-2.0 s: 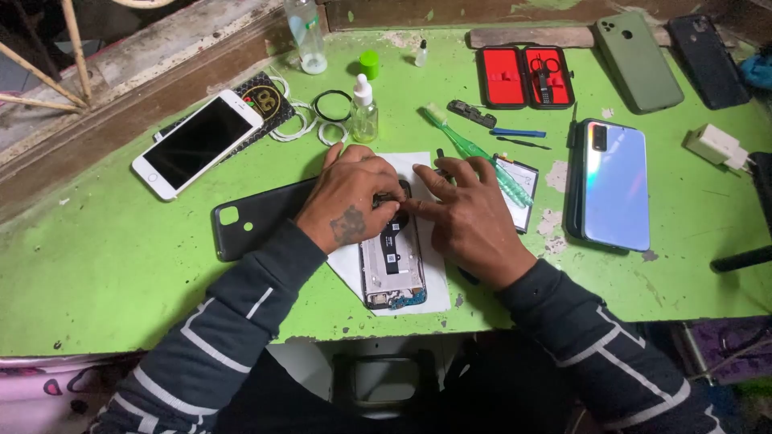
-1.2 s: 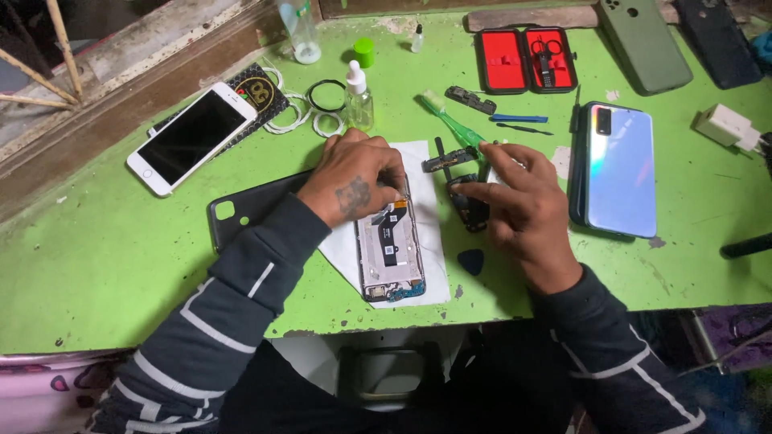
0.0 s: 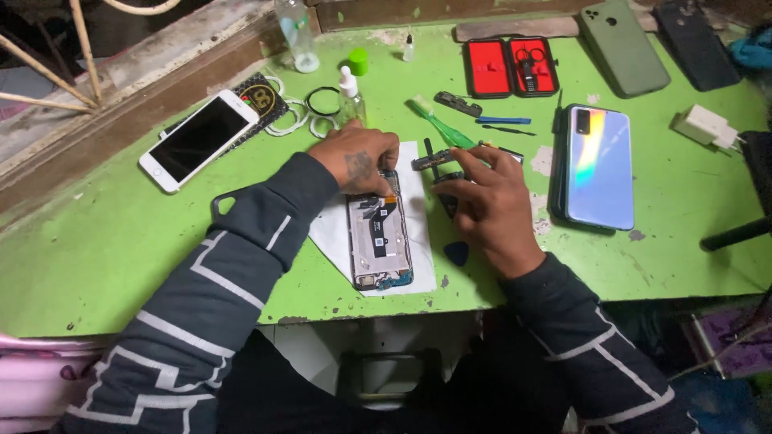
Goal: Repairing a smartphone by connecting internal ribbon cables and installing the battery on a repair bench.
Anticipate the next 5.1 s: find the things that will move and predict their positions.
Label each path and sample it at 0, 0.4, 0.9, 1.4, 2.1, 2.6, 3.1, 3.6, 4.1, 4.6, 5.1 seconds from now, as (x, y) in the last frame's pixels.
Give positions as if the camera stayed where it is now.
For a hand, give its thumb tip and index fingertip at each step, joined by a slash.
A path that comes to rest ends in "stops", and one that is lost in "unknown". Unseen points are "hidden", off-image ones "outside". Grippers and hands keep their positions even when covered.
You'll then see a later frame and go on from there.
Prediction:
left hand: (389, 191)/(388, 171) (388, 192)/(387, 172) (389, 191)/(386, 171) (389, 190)/(386, 172) (385, 185)/(393, 176) (383, 201)/(392, 193) (373, 206)/(380, 202) (389, 192)/(395, 184) (390, 196)/(394, 191) (386, 200)/(391, 193) (384, 201)/(385, 198)
right hand: (470, 196)/(436, 192) (468, 196)/(436, 192) (465, 194)/(433, 193) (432, 203)/(399, 204) (429, 209)/(396, 205) (428, 207)/(400, 206) (446, 201)/(414, 208) stops

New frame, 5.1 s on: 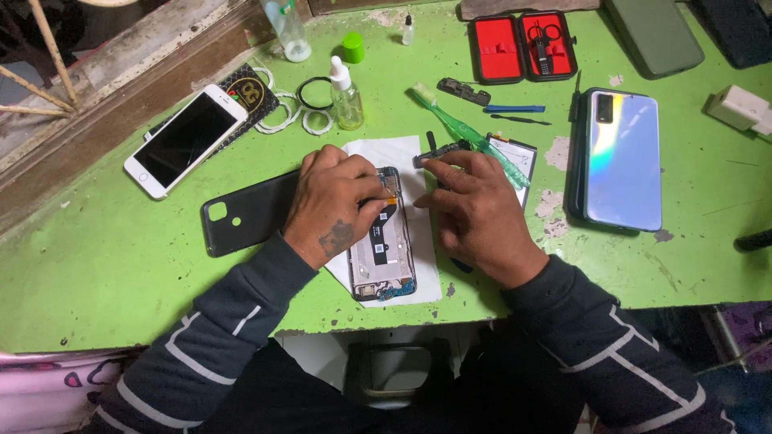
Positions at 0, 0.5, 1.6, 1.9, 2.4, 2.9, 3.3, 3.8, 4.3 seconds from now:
right hand: (448, 203)/(422, 208) (444, 204)/(422, 209) (442, 202)/(422, 208) (439, 201)/(421, 209) (437, 203)/(419, 209) stops

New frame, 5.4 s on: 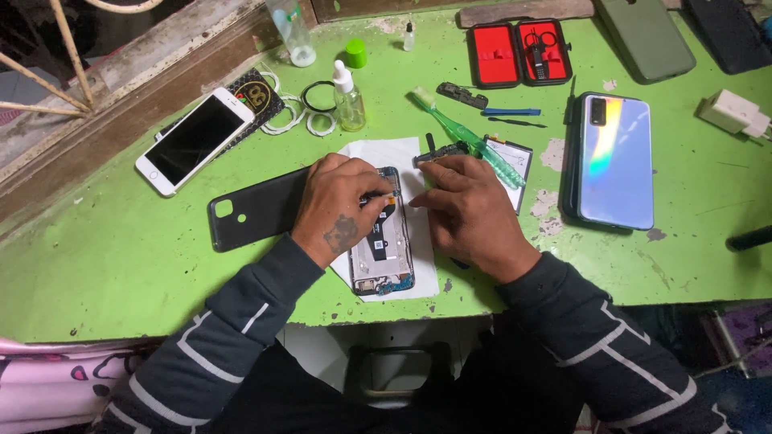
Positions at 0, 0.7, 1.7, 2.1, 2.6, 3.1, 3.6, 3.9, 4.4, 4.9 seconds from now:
left hand: (386, 198)/(389, 192) (386, 197)/(386, 197) (384, 198)/(384, 199) (385, 198)/(384, 198) (382, 196)/(383, 191) (383, 198)/(391, 165) (380, 194)/(389, 144) (380, 191)/(388, 136) (385, 194)/(392, 123) (387, 193)/(396, 113)
right hand: (433, 202)/(415, 206) (433, 203)/(416, 207) (421, 201)/(394, 194) (422, 205)/(394, 195) (430, 208)/(397, 199) (433, 205)/(392, 195) (442, 189)/(411, 190) (443, 191)/(414, 191) stops

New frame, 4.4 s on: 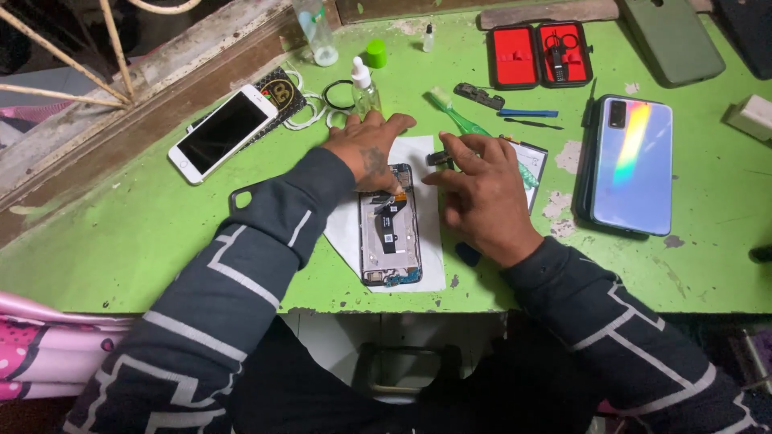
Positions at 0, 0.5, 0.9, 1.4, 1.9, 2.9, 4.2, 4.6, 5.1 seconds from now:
right hand: (457, 189)/(430, 185) (453, 189)/(430, 186) (452, 185)/(432, 184) (452, 185)/(432, 186) (453, 185)/(431, 184) (446, 194)/(412, 193) stops

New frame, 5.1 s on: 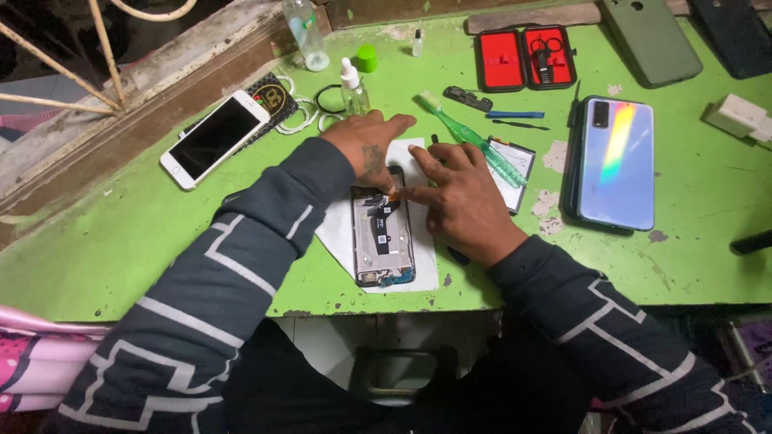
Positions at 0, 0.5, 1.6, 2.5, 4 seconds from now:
left hand: (395, 187)/(411, 117) (395, 190)/(408, 119) (397, 182)/(409, 114) (396, 187)/(405, 116) (375, 240)/(385, 221)
right hand: (436, 200)/(401, 193) (436, 196)/(400, 191) (443, 187)/(418, 189) (445, 186)/(418, 190) (423, 218)/(394, 218)

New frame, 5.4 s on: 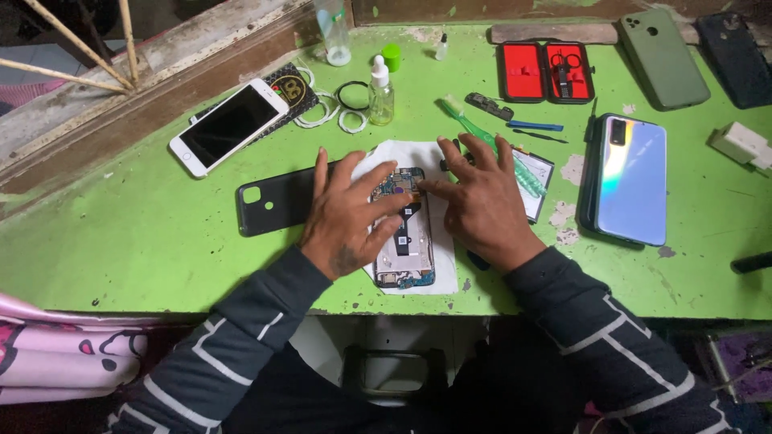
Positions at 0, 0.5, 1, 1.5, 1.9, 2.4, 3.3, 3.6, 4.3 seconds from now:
left hand: (400, 216)/(408, 203) (400, 246)/(405, 228) (390, 265)/(401, 243) (399, 232)/(408, 222) (400, 220)/(408, 214) (411, 217)/(412, 204) (419, 218)/(419, 202) (402, 246)/(407, 227) (421, 223)/(416, 204)

